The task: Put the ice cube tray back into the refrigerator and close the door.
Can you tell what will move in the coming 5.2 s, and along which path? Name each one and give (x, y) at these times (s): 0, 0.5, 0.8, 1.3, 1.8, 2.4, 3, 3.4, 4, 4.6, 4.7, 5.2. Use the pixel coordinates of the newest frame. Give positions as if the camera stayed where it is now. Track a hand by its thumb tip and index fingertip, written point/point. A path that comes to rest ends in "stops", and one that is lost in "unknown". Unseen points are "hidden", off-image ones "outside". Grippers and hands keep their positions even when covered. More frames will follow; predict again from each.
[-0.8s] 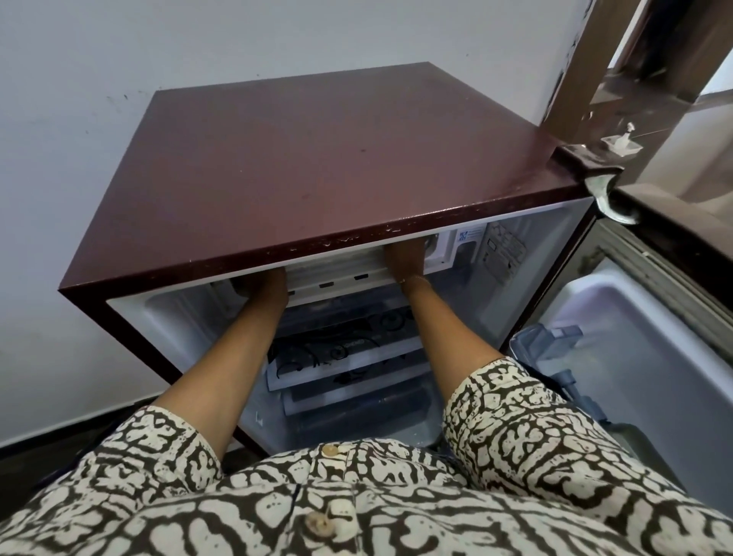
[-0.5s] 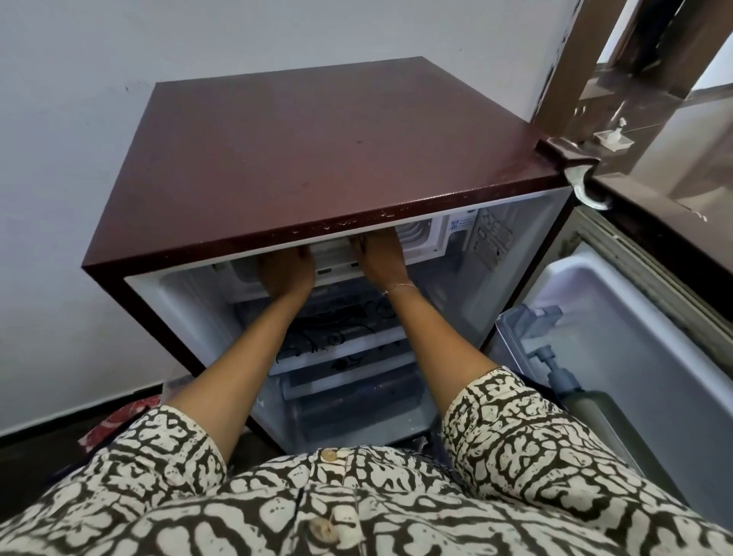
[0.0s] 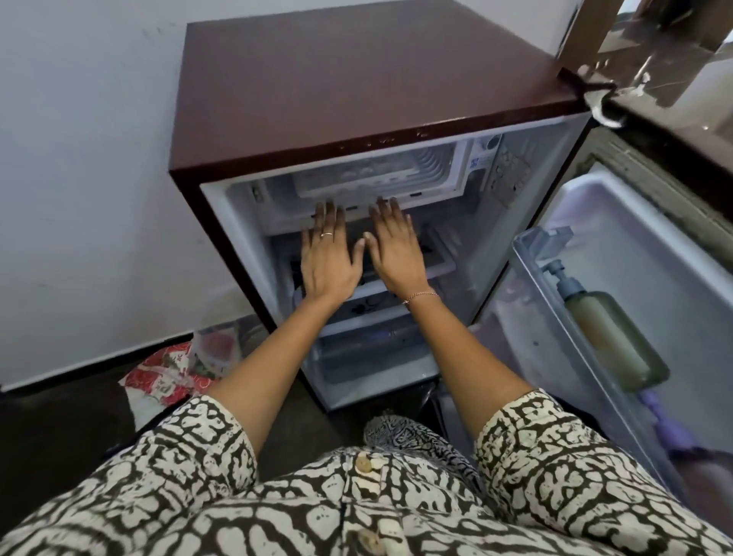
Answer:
maroon refrigerator door: (619, 332) (619, 332) (619, 332) (619, 332) (619, 332) (619, 332) (605, 353) (583, 360) (502, 357) (479, 336) (480, 332) (466, 312)
left hand: (359, 238)/(335, 207) (371, 307)/(351, 273) (387, 346)/(366, 308) (445, 473)/(407, 427) outside outside outside outside outside outside outside outside
right hand: (369, 232)/(374, 209) (384, 307)/(393, 276) (396, 353)/(408, 309) (469, 505)/(463, 423) outside outside outside outside unknown

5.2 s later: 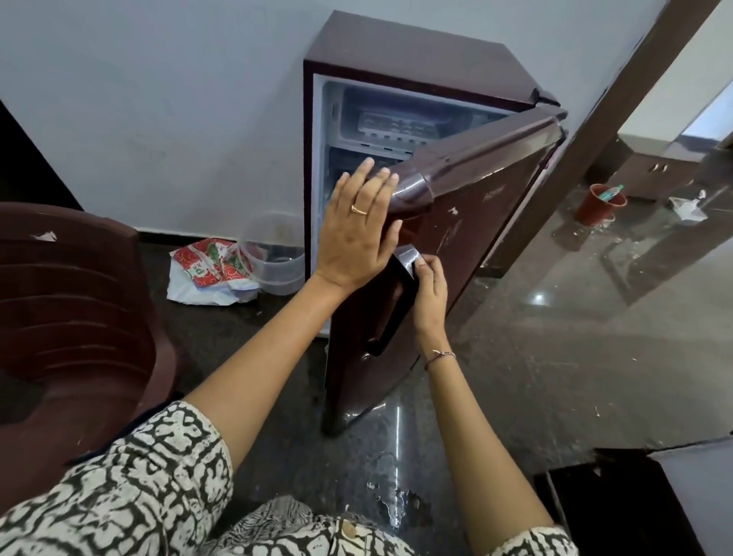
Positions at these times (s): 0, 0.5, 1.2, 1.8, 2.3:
maroon refrigerator door: (441, 258) (429, 239) (422, 217) (425, 214) (428, 206)
left hand: (393, 214)/(387, 173) (334, 158)/(324, 123) (326, 157)/(312, 162) (321, 135)/(328, 166) (320, 132)/(328, 160)
right hand: (417, 257)/(408, 266) (342, 226)/(337, 257) (313, 220)/(315, 221) (302, 199)/(308, 190) (302, 199)/(306, 189)

